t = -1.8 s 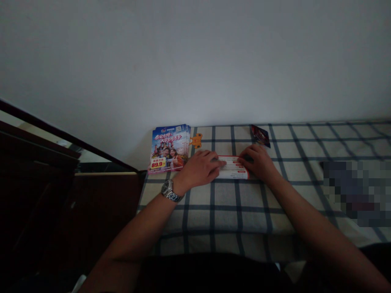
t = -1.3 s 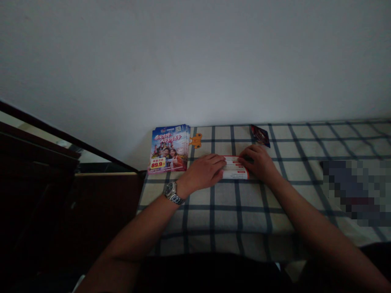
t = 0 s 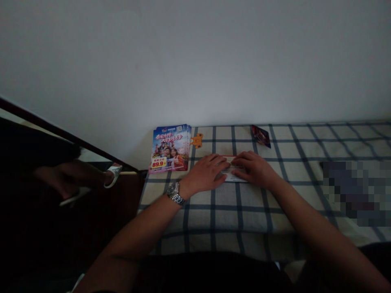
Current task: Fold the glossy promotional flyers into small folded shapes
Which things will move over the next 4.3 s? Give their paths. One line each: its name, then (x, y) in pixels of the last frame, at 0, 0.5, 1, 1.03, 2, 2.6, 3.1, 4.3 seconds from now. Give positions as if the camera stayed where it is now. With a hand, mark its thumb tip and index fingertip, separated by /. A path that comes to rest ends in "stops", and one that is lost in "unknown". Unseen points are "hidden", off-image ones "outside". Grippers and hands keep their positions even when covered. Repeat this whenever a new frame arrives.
right hand: (234, 172)/(232, 166) (232, 177)/(230, 166) (230, 179)/(230, 166) (230, 179)/(230, 166) (229, 179)/(231, 166) (229, 180)/(232, 166) (229, 180)/(231, 166) (230, 177)/(229, 163)

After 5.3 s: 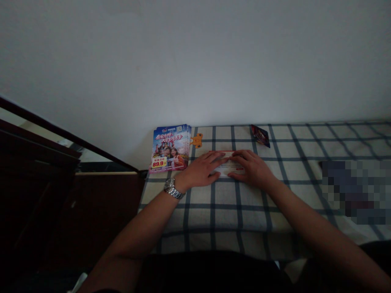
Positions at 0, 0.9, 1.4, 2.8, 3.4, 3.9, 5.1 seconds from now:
left hand: (220, 174)/(230, 159) (212, 172)/(228, 160) (211, 174)/(225, 161) (224, 176)/(230, 167) (225, 172)/(230, 163) (226, 174)/(232, 162) (230, 177)/(233, 164)
right hand: (231, 173)/(229, 161) (231, 174)/(230, 161) (230, 174)/(230, 160) (235, 167)/(231, 158) (235, 168)/(231, 159) (236, 169)/(230, 162) (237, 165)/(234, 161)

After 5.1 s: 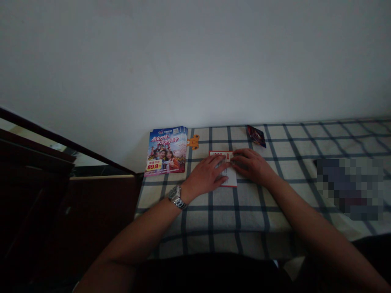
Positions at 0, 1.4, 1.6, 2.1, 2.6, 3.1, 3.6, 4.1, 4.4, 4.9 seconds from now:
left hand: (227, 178)/(230, 164) (227, 180)/(235, 172) (227, 179)/(235, 172) (227, 180)/(235, 172) (225, 177)/(233, 169) (224, 175)/(227, 164) stops
right hand: (234, 166)/(231, 162) (236, 158)/(234, 158) (235, 155)/(234, 156) (235, 151)/(234, 153) (235, 152)/(234, 153) (232, 158)/(232, 158) (234, 167)/(233, 163) (235, 180)/(233, 173) (235, 183)/(233, 175) (235, 186)/(231, 181)

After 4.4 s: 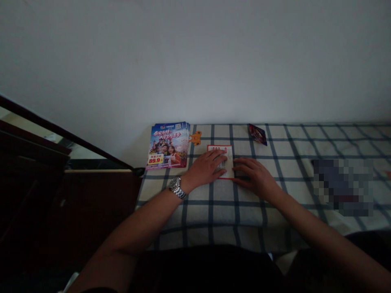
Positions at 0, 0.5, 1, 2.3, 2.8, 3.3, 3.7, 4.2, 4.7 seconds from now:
left hand: (225, 171)/(227, 161) (226, 172)/(228, 161) (226, 176)/(228, 161) (221, 167)/(224, 159) (218, 162)/(221, 157) (219, 160)/(223, 152) stops
right hand: (235, 179)/(234, 172) (235, 182)/(231, 177) (237, 178)/(233, 177) (240, 162)/(239, 163) (236, 159)/(237, 160) (233, 157)/(235, 157) (233, 157)/(234, 158) (231, 159)/(231, 151) (232, 159)/(230, 152)

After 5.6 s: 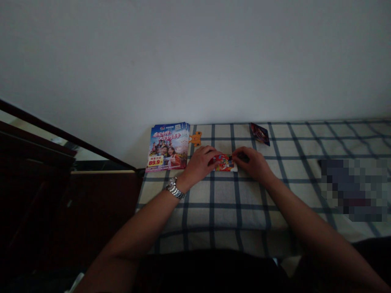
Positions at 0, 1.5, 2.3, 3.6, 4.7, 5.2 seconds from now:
red and white folded flyer: (224, 164) (230, 170) (230, 177) (227, 171) stops
left hand: (219, 162)/(222, 155) (226, 167)/(225, 164) (226, 163)/(225, 163) (223, 157)/(219, 160) stops

